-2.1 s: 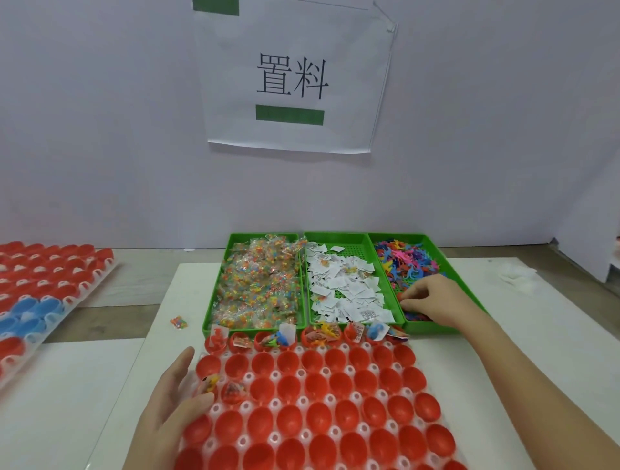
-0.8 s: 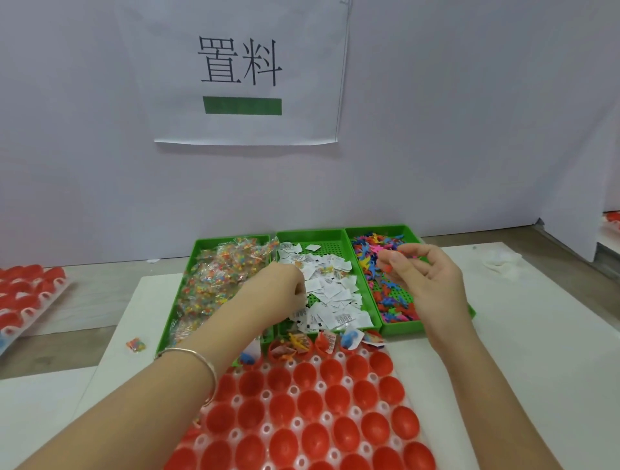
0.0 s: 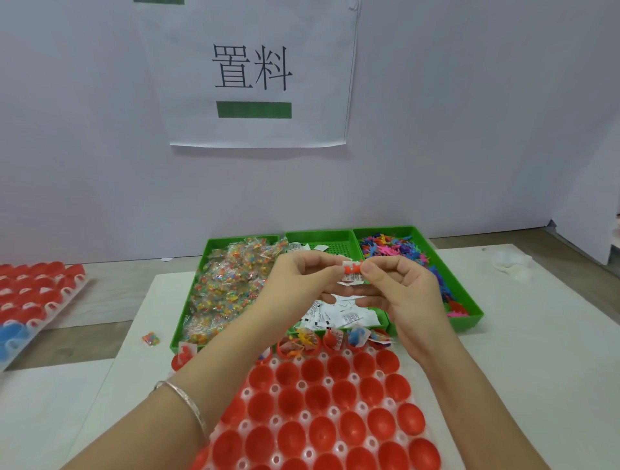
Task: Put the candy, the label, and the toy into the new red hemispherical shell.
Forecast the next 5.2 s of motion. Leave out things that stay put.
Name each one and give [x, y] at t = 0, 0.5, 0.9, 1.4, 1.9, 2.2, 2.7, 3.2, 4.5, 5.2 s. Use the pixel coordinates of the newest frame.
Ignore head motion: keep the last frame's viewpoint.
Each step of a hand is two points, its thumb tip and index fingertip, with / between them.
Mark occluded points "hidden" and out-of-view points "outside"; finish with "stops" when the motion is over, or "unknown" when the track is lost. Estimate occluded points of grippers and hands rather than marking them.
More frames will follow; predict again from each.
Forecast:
small red toy: [354, 267] [374, 260] [373, 260] [334, 275] [323, 302] [326, 282] [301, 313] [227, 406] hidden [232, 411]
white paper label: [352, 274] [373, 261] [373, 261] [334, 272] [322, 294] [323, 295] [300, 304] [230, 399] hidden [234, 405]
clear candy packet: hidden hidden hidden [279, 272] [316, 294] [319, 298] [296, 312] [224, 407] hidden hidden
left hand: [345, 268]/[353, 264] [248, 309]/[244, 308] [232, 308]/[228, 313] [273, 271]/[276, 268] [310, 288]/[319, 287] [327, 293]/[335, 284] [206, 343]/[179, 299] [221, 447]/[158, 357] [228, 434]/[168, 357] [228, 436]/[170, 360]
right hand: [365, 265]/[361, 263] [386, 255]/[386, 251] [384, 253]/[386, 250] [344, 270]/[341, 257] [326, 286]/[317, 278] [327, 281]/[319, 274] [311, 305]/[302, 290] [220, 394]/[210, 386] [224, 409]/[228, 410] [227, 412]/[217, 392]

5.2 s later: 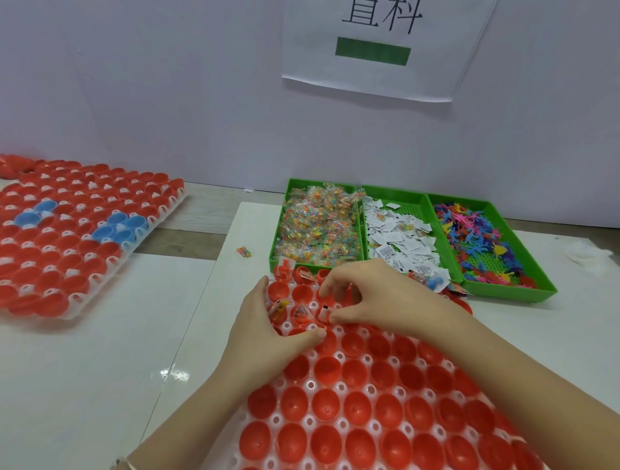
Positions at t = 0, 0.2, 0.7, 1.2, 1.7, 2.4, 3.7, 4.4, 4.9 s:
small blue toy: hidden hidden hidden hidden hidden [471, 228] [473, 208] [438, 220] [435, 226]
white paper label: hidden hidden hidden hidden hidden [402, 214] [473, 204] [437, 216] [438, 217]
clear candy packet: hidden hidden hidden hidden hidden hidden hidden [391, 221] [408, 225]
left hand: [327, 331]/[279, 265] [329, 333]/[276, 260] [302, 220]/[299, 201] [390, 232]/[396, 222] [390, 239]/[376, 231] [404, 206]/[402, 213] [344, 237]/[336, 227] [386, 218]/[397, 222] [405, 217]/[406, 216]
right hand: [326, 315]/[318, 297] [358, 300]/[351, 283] [482, 258]/[482, 247] [471, 266]/[473, 267] [484, 261]/[479, 237] [481, 226]/[501, 194] [488, 209]/[483, 202] [457, 221]/[445, 212] [456, 225]/[444, 213]

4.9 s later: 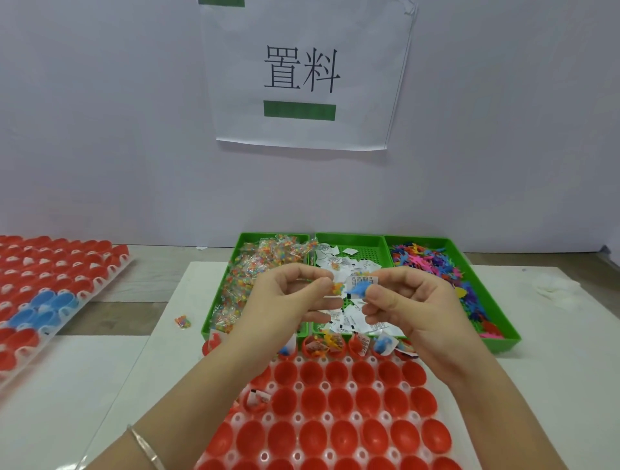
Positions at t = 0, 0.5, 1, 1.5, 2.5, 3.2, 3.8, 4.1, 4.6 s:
small blue toy: [360, 289] [354, 289] [330, 306] [313, 384] [282, 401] [286, 405] stops
white paper label: [362, 279] [351, 282] [330, 303] [318, 378] [282, 397] stops
clear candy packet: [335, 288] [347, 291] [328, 311] [315, 387] hidden hidden hidden hidden hidden
orange-red toy: hidden hidden hidden hidden hidden hidden [441, 290] [466, 288] [468, 268]
left hand: [331, 280]/[333, 278] [346, 288]/[342, 281] [304, 305]/[306, 289] [170, 354]/[162, 340] [184, 363]/[177, 349] [181, 370]/[181, 353] [181, 362]/[188, 345] [219, 271]/[220, 258] [368, 290]/[349, 300]
right hand: [369, 294]/[363, 276] [356, 294]/[354, 283] [334, 312]/[337, 305] [313, 388]/[312, 377] [274, 409]/[279, 385] [439, 302]/[444, 292] [438, 287]/[436, 285] [468, 296]/[463, 287] [467, 274]/[472, 261]

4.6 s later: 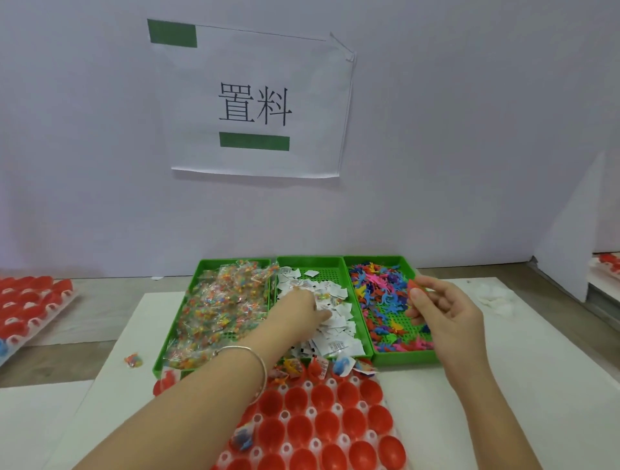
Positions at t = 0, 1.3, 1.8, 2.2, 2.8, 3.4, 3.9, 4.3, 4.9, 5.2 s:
orange-red toy: [413, 286] [353, 311] [361, 302] [367, 298] [335, 319] [324, 329] [275, 422] [270, 435] [270, 430] hidden
white paper label: hidden [347, 317] [360, 305] [365, 302] [332, 322] [328, 332] [276, 418] [275, 421] [274, 425] [274, 427]
clear candy packet: hidden hidden hidden hidden [325, 320] [321, 333] [274, 426] hidden hidden hidden
left hand: [328, 311]/[310, 323] [346, 309]/[352, 306] [279, 285]/[288, 269] [251, 308]/[244, 308] [323, 313]/[333, 311] [327, 337]/[323, 324] outside outside outside outside/[291, 442]
right hand: [413, 291]/[415, 280] [362, 313]/[359, 305] [371, 301]/[376, 279] [378, 297]/[382, 277] [343, 316]/[344, 300] [322, 336]/[320, 319] [271, 419]/[265, 409] [273, 431]/[263, 429] [271, 439]/[253, 406] [289, 403]/[279, 366]

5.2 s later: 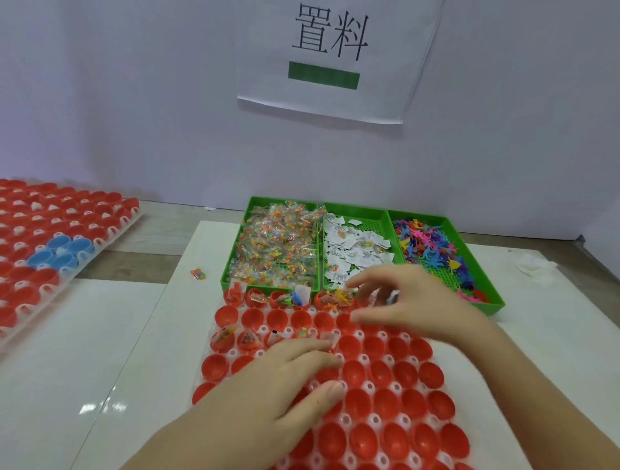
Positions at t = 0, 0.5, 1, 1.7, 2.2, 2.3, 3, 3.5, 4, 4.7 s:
small blue toy: hidden hidden hidden [445, 244] [418, 246] [417, 258] [403, 241] [419, 236] [399, 238] [383, 245]
white paper label: hidden hidden hidden hidden [387, 240] [398, 253] [402, 238] [416, 236] [398, 234] [383, 243]
clear candy packet: hidden hidden hidden hidden hidden hidden hidden hidden [324, 224] [382, 247]
left hand: [339, 390]/[355, 346] [377, 277]/[386, 263] [368, 262]/[376, 265] [377, 246]/[368, 256] [381, 240]/[379, 236] [384, 245]/[390, 243] [406, 249]/[402, 235] [281, 229]/[274, 217] [326, 227]/[337, 224] [392, 257]/[404, 242]
right hand: [349, 319]/[341, 289] [415, 267]/[417, 252] [440, 257]/[438, 258] [451, 243]/[452, 238] [417, 248]/[425, 236] [412, 249]/[417, 234] [414, 245]/[400, 242] [431, 237]/[426, 221] [408, 242]/[401, 233] [388, 245]/[391, 238]

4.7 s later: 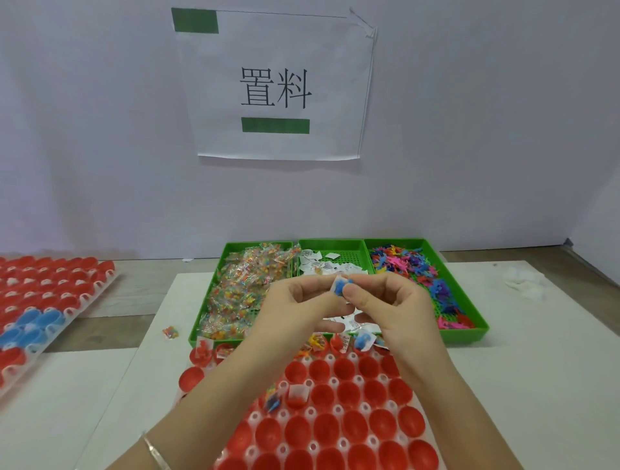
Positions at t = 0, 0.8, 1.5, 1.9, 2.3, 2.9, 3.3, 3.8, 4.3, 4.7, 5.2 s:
small blue toy: [340, 286] [326, 376] [322, 394] [318, 400] [324, 401] stops
white paper label: [339, 284] [324, 377] [320, 392] [323, 395] stops
clear candy packet: [336, 290] [326, 381] hidden hidden hidden hidden hidden hidden hidden hidden hidden
blue spiky toy: hidden hidden hidden hidden hidden hidden [425, 279] [395, 284] [370, 285] [372, 279] [372, 278]
white paper label: hidden hidden hidden hidden hidden hidden [334, 298] [333, 289] [354, 281] [370, 277] [368, 276]
left hand: [347, 299]/[357, 282] outside/[344, 459] outside outside [335, 427]/[339, 452] [345, 304]/[339, 302] [339, 306]/[337, 294] [339, 289]/[338, 288] [357, 284]/[356, 278] [370, 286]/[371, 277] [370, 274]/[373, 277]
right hand: [342, 287]/[346, 278] [321, 374]/[320, 361] [310, 391]/[306, 383] [316, 390]/[308, 391] [399, 291]/[392, 283] [399, 289]/[399, 286] [422, 279]/[420, 277] [392, 284]/[395, 273] [369, 292]/[373, 281] [374, 286]/[390, 273] [375, 281]/[375, 278]

